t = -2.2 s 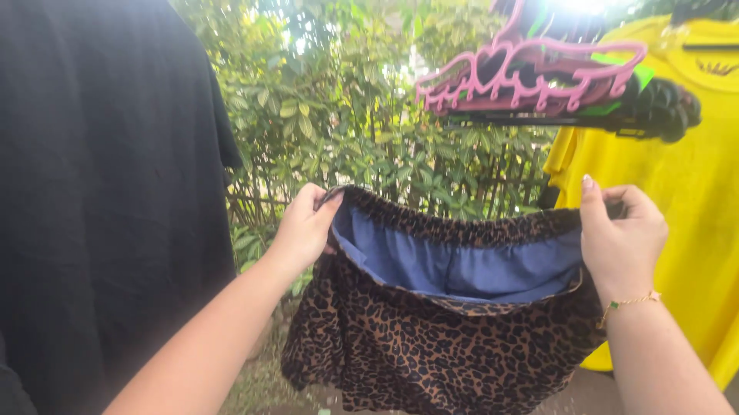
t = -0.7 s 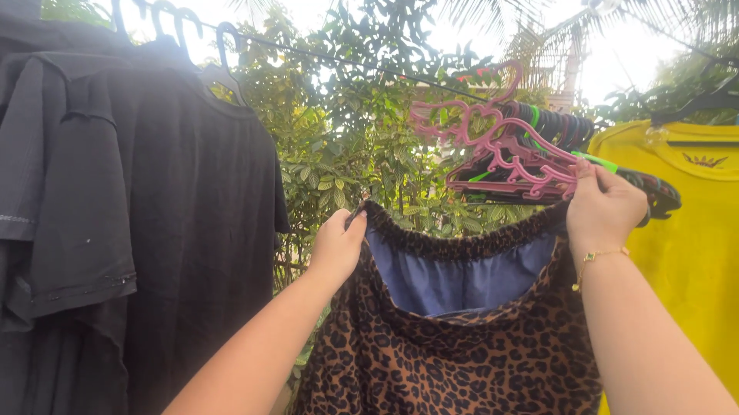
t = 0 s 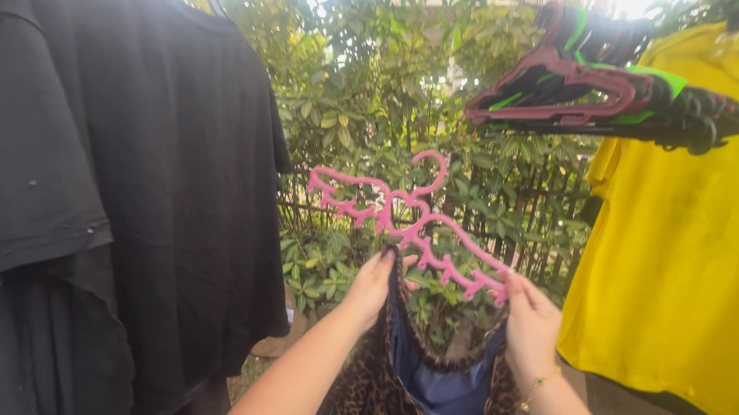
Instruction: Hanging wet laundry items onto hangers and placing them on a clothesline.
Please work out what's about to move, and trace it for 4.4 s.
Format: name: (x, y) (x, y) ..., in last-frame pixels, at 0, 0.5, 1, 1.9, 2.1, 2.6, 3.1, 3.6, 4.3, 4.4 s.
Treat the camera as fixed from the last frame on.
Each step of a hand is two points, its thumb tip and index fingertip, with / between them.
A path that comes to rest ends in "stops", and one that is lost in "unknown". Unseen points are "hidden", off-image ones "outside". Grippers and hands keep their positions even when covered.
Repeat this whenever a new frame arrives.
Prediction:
leopard-print shorts with blue lining: (433, 375) outside outside outside outside outside outside outside stops
pink plastic hanger with heart: (406, 216) (410, 282) (425, 327) (463, 383) (437, 412) outside (464, 410) outside outside outside
left hand: (390, 251)/(403, 251) (403, 319)/(410, 317) (410, 367)/(417, 357) (402, 327)/(409, 324) (397, 315)/(406, 312) (376, 317)/(389, 315) (353, 362)/(360, 373) (379, 368)/(383, 376) (374, 378)/(375, 379) (369, 378)/(369, 374)
right hand: (513, 279)/(506, 270) (460, 391)/(447, 388) (450, 393)/(444, 372) (492, 406)/(470, 395) outside/(449, 410) outside outside outside outside outside

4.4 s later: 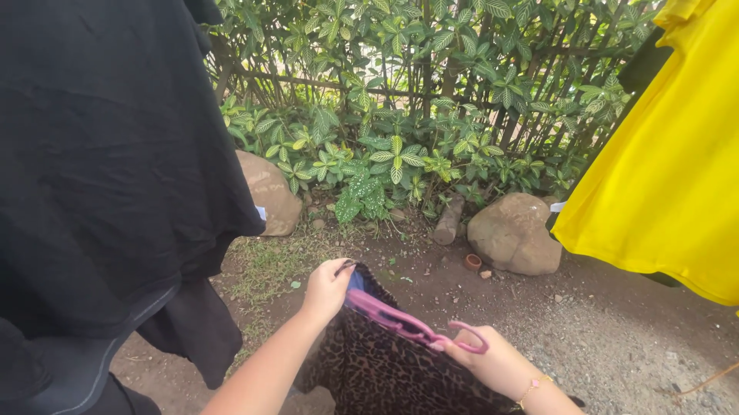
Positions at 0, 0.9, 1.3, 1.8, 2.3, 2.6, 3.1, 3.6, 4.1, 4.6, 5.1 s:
leopard-print shorts with blue lining: (398, 363) (421, 367) (335, 354) (318, 348) (354, 372) (350, 350) (368, 374) (399, 358) (395, 363) (404, 347) (398, 347)
pink plastic hanger with heart: (432, 338) (436, 339) (410, 319) (384, 316) (354, 325) (347, 310) (382, 322) (410, 308) (433, 323) (446, 311) (452, 317)
left hand: (350, 266)/(351, 261) (378, 305)/(384, 287) (343, 302)/(349, 284) (315, 306)/(322, 285) (281, 323)/(291, 299) (284, 317)/(290, 292) (308, 306)/(326, 288) (342, 309)/(350, 284) (325, 282)/(332, 271) (335, 315)/(326, 256) (294, 256)/(298, 250)
right hand: (441, 347)/(442, 341) (435, 329)/(434, 340) (471, 361)/(456, 352) (396, 358)/(399, 337) (436, 315)/(429, 322) (436, 313)/(436, 325) (400, 347)/(396, 323) (424, 329)/(422, 316) (445, 343)/(440, 327) (454, 332)/(449, 314) (459, 335)/(462, 311)

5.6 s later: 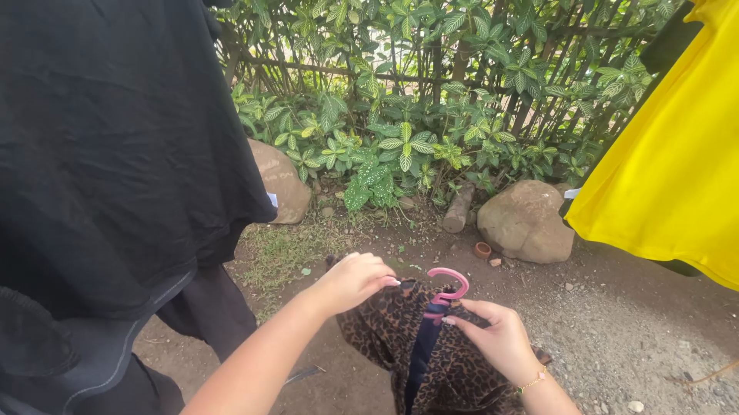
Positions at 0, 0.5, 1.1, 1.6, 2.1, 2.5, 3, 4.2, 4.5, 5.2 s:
leopard-print shorts with blue lining: (427, 346) (398, 340) (381, 308) (340, 278) hidden outside outside hidden hidden hidden
pink plastic hanger with heart: (439, 305) (418, 306) (383, 251) (359, 159) outside hidden hidden hidden hidden hidden
left hand: (392, 286)/(392, 281) (377, 248)/(349, 260) (398, 320)/(374, 278) (357, 325)/(326, 249) (138, 115)/(157, 27) unknown
right hand: (451, 323)/(452, 304) (423, 328)/(419, 295) (386, 289)/(374, 275) (345, 214)/(357, 179) outside outside outside (188, 27)/outside (290, 154)/(308, 95) (408, 298)/(457, 259)

